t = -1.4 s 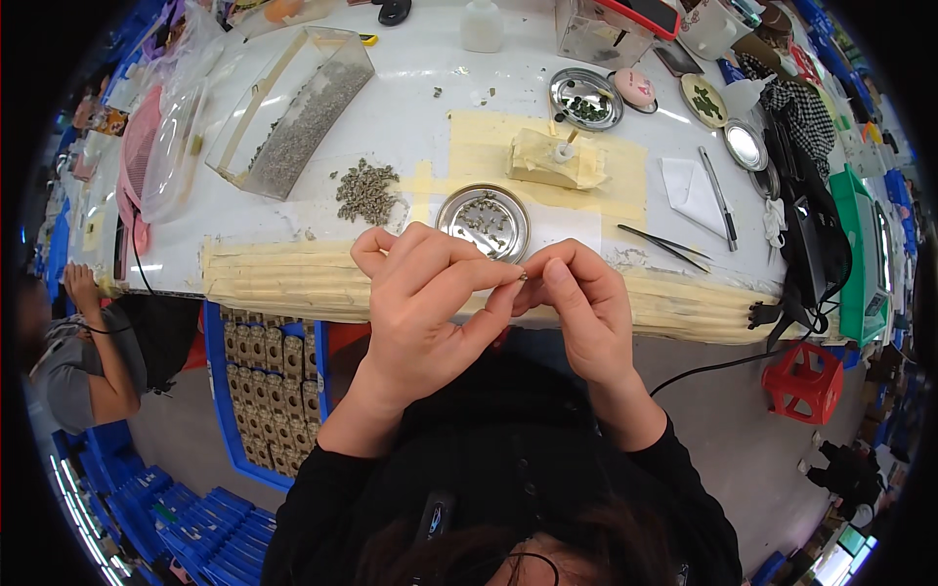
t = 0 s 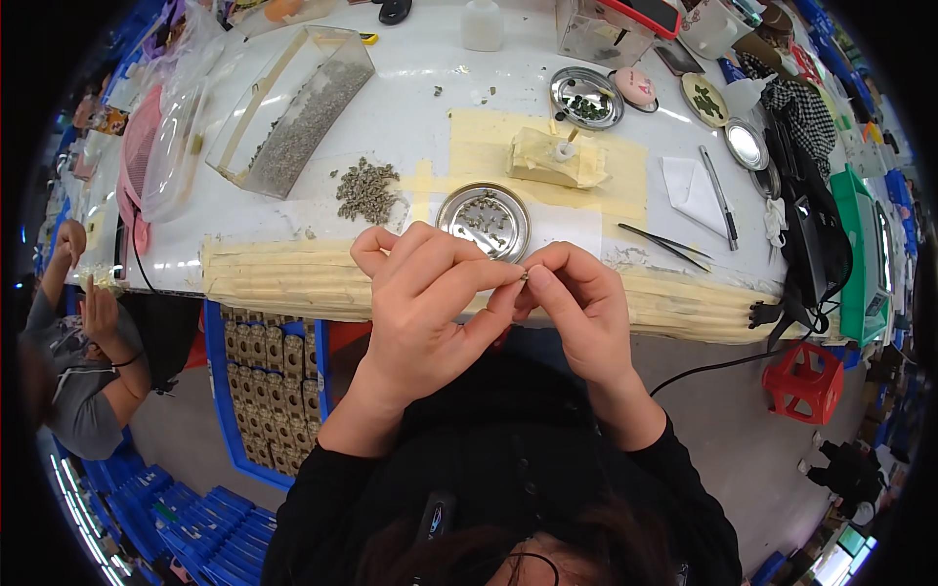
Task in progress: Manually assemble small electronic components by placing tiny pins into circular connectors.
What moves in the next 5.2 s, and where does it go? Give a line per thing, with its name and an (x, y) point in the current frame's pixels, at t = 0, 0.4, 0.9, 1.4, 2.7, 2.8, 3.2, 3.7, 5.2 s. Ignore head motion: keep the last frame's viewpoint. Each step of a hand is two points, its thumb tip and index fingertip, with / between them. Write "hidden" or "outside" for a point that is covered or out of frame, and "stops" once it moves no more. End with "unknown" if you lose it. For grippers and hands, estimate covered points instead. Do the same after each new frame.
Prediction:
tiny circular metal connector: (525, 274) (523, 273) (533, 270) (527, 260) (510, 263) (505, 264) (516, 261) (523, 260) (521, 267)
left hand: (498, 285)/(507, 274) (502, 285)/(508, 275) (507, 283)/(514, 272) (503, 279)/(504, 273) (487, 283)/(484, 278) (490, 281)/(486, 276) (492, 279)/(490, 277) (497, 279)/(500, 272) (499, 283)/(502, 273)
right hand: (529, 277)/(518, 276) (532, 273)/(521, 273) (541, 271)/(532, 264) (534, 263)/(535, 259) (520, 265)/(520, 262) unknown

